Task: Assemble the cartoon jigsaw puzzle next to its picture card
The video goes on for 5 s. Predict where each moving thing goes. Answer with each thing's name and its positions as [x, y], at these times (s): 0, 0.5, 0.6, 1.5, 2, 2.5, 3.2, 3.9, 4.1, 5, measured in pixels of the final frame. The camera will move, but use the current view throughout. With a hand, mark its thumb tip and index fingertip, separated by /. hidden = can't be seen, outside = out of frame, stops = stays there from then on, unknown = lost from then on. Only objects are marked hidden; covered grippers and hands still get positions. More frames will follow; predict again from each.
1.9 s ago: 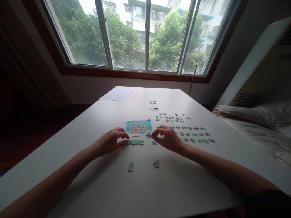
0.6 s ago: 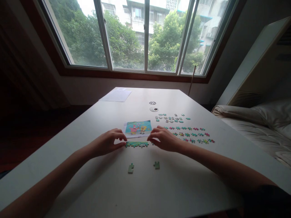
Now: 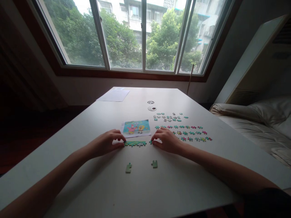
teal edge puzzle piece: [178, 118] [178, 118] [178, 118] [178, 118] [178, 116] [139, 142] [138, 146] [146, 134] [148, 132] [144, 143]
left hand: [124, 144]/[125, 143] [123, 144]/[124, 143] [122, 144]/[124, 143] [121, 142]/[122, 143] [122, 140]/[123, 142] [138, 144]/[138, 146] [140, 145]/[137, 148] [130, 142]/[131, 142] [127, 142]/[129, 142] [128, 143]/[129, 145]
right hand: [154, 142]/[152, 142] [153, 142]/[152, 143] [153, 142]/[152, 143] [180, 117]/[178, 115] [178, 116]/[178, 115] [141, 141]/[144, 140] [142, 150]/[137, 143] [149, 138]/[148, 132] [150, 136]/[149, 130] [147, 144]/[145, 141]

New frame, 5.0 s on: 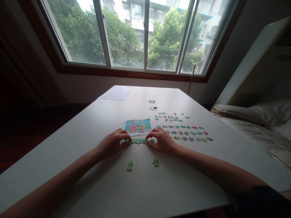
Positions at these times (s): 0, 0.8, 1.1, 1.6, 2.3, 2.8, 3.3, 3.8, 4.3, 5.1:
joined strip of green puzzle pieces: [135, 141] [135, 141] [135, 141] [135, 141] [135, 141] [134, 141] [135, 141] [141, 140] stops
left hand: [130, 141]/[131, 143] [127, 140]/[129, 139] [122, 141]/[123, 140] [122, 142]/[124, 142] [122, 142]/[124, 141] [122, 142]/[123, 141] [128, 143]/[131, 140] [138, 148]/[145, 144] [138, 148]/[145, 144] [135, 148]/[141, 144]
right hand: [148, 143]/[146, 140] [152, 143]/[152, 139] [152, 143]/[152, 141] [149, 143]/[150, 141] [151, 143]/[149, 143] [151, 143]/[150, 141] [152, 142]/[150, 141] [151, 142]/[150, 141] [150, 141]/[150, 140] [153, 140]/[153, 140]

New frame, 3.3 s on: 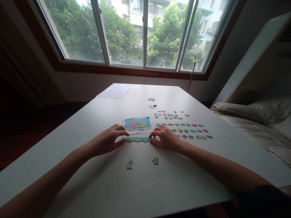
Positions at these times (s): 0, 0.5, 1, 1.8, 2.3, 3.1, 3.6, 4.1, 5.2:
joined strip of green puzzle pieces: [134, 139] [140, 139] stops
teal edge puzzle piece: [146, 139] [147, 139] [147, 139] hidden hidden [151, 135] hidden hidden hidden
left hand: [127, 141]/[130, 138] [137, 146]/[145, 142] [137, 146]/[145, 142] [134, 146]/[141, 142] [134, 147]/[141, 143] [134, 145]/[140, 142] stops
right hand: [151, 140]/[150, 139] [150, 140]/[149, 139] [149, 139]/[149, 138] [152, 138]/[153, 138] [152, 139]/[151, 138] [150, 135]/[151, 134] [151, 138]/[150, 138] [151, 138]/[150, 138] [158, 125]/[157, 126]

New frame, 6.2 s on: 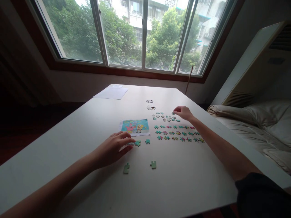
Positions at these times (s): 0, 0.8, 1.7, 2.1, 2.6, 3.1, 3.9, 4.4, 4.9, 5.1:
joined strip of green puzzle pieces: [135, 144] [135, 144] [135, 144] [135, 144] [135, 144] [128, 144] stops
teal-green puzzle piece: [174, 113] [141, 142] [142, 144] [142, 144] [141, 145] [141, 144] stops
left hand: [131, 146]/[136, 143] [140, 142]/[139, 145] [128, 144]/[132, 146] [120, 140]/[124, 140] [113, 144]/[115, 140] [114, 146]/[115, 144] stops
right hand: [173, 113]/[173, 113] [147, 141]/[145, 139] [146, 144]/[146, 145] [146, 146]/[142, 145] [146, 145]/[142, 145] [150, 144]/[148, 144] stops

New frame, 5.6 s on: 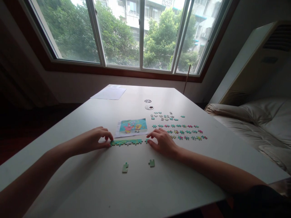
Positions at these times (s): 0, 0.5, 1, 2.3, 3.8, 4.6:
teal-green puzzle piece: [167, 117] [167, 117] [165, 116] [139, 143] stops
left hand: [111, 145]/[113, 143] [110, 144]/[113, 143] [110, 144]/[113, 143] [139, 141]/[137, 145] [111, 142]/[111, 141] [111, 143]/[111, 142]
right hand: [149, 140]/[147, 138] [166, 114]/[165, 114] [165, 117]/[164, 116] [145, 144]/[143, 138] stops

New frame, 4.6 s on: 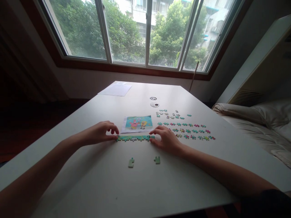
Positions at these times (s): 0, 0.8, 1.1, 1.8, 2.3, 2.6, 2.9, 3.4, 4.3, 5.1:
right hand: [151, 139]/[150, 135] [152, 139]/[149, 137] [155, 139]/[153, 136] [154, 139]/[154, 137] [153, 139]/[152, 136] [153, 139]/[152, 140] [156, 138]/[154, 139] [159, 138]/[156, 139] [158, 137]/[156, 138] [158, 140]/[157, 142]

